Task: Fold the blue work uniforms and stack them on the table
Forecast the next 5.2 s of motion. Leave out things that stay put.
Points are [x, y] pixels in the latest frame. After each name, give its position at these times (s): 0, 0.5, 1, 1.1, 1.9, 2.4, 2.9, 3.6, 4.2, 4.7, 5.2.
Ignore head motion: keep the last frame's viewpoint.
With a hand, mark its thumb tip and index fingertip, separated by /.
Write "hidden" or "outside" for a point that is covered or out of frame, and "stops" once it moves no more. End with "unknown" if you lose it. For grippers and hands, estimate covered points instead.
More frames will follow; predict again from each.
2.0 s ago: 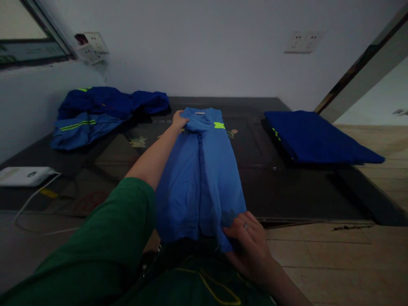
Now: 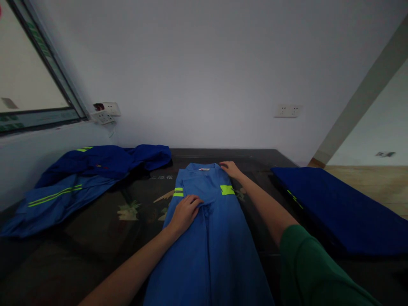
light blue work jacket: [207, 228] [207, 229] [205, 245] [206, 251] [205, 266] [207, 249] [207, 250] [206, 250] [206, 247] stops
left hand: [197, 207]/[205, 203] [194, 204]/[200, 202] [201, 209]/[205, 201] [201, 209]/[205, 202] [201, 208]/[204, 205] [203, 202]/[204, 201] [203, 206]/[204, 204] [200, 214]/[204, 211] [205, 209]/[204, 211] [201, 213]/[204, 212] [204, 216]/[205, 213]
right hand: [222, 167]/[219, 166] [221, 170]/[221, 169] outside outside outside [210, 208]/[206, 211] [214, 208]/[212, 207] [209, 205]/[207, 204] [207, 201]/[208, 200] [208, 201]/[208, 202] [206, 204]/[206, 201]

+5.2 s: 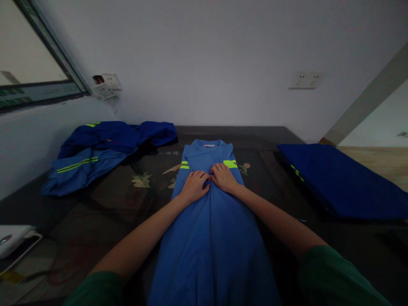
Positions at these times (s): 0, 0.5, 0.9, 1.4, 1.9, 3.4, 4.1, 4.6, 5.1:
light blue work jacket: [210, 208] [210, 209] [210, 207] [210, 204] [210, 200] [209, 193] [210, 201] [212, 237] [213, 230]
left hand: [208, 185]/[209, 183] [208, 185]/[208, 184] [209, 183]/[209, 183] [220, 197]/[219, 179] [220, 196]/[219, 180] [220, 196]/[220, 179] [220, 197]/[220, 180] [190, 200]/[196, 192] outside
right hand: [210, 176]/[211, 173] [217, 184]/[213, 178] [214, 191]/[209, 180] [227, 171]/[227, 163] [224, 153]/[227, 149] [221, 154]/[227, 149] [221, 175]/[221, 165] outside outside

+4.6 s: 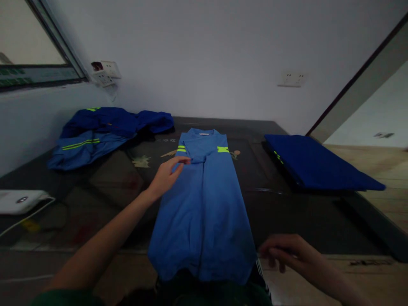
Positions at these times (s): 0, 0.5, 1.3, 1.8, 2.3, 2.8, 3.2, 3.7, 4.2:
light blue work jacket: [203, 194] [204, 195] [207, 204] [219, 225] [239, 171] [212, 185] [211, 184] [210, 186] [210, 187]
left hand: [185, 165]/[190, 161] [165, 279]/[163, 263] [154, 298]/[162, 273] [160, 291]/[182, 273] [180, 122]/[183, 114] [182, 150]/[183, 153] [180, 148]/[179, 148] [199, 152]/[201, 146] [199, 153]/[195, 146]
right hand: [263, 249]/[256, 256] [246, 274]/[238, 254] [266, 299]/[256, 264] [337, 301]/[313, 280] [326, 121]/[313, 114] [231, 147]/[230, 148] [230, 146]/[230, 142] [214, 151]/[212, 145] [216, 152]/[220, 145]

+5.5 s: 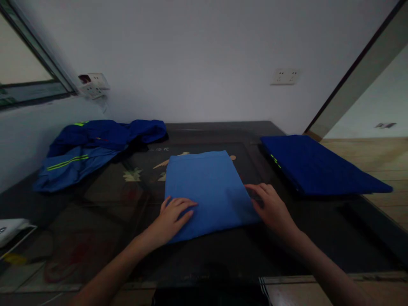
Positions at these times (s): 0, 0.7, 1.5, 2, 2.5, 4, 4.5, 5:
light blue work jacket: [205, 194] [206, 192] [204, 193] [204, 194] [205, 194] [361, 118] [325, 160] [327, 161]
left hand: [194, 211]/[200, 203] [192, 210]/[195, 193] [205, 202]/[204, 182] [191, 184]/[192, 174] [171, 165]/[171, 164] [283, 88]/[280, 73] [275, 144]/[271, 135] [275, 147]/[276, 140]
right hand: [249, 198]/[241, 187] [230, 202]/[231, 184] [214, 196]/[214, 177] [219, 181]/[221, 170] [239, 175]/[238, 168] outside [370, 174]/[362, 169] [379, 177]/[370, 170]

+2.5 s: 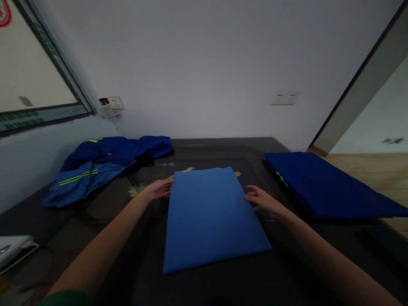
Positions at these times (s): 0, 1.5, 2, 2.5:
light blue work jacket: [210, 215] [362, 143] [334, 181] [336, 181]
left hand: [177, 182]/[177, 181] [283, 112]/[279, 99] [280, 162]/[275, 153] [281, 165]/[281, 157]
right hand: [245, 194]/[244, 186] outside [385, 196]/[376, 190] [396, 200]/[385, 192]

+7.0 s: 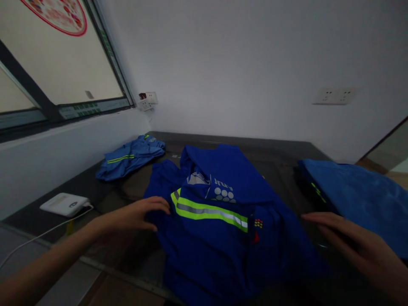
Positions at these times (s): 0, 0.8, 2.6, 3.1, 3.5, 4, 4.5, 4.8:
dark blue shirt with reflective stripe: [220, 217] [225, 225] [224, 86] [235, 119] [236, 116] [226, 196] [216, 211] [217, 210]
left hand: [159, 224]/[171, 213] [179, 201]/[185, 205] unknown

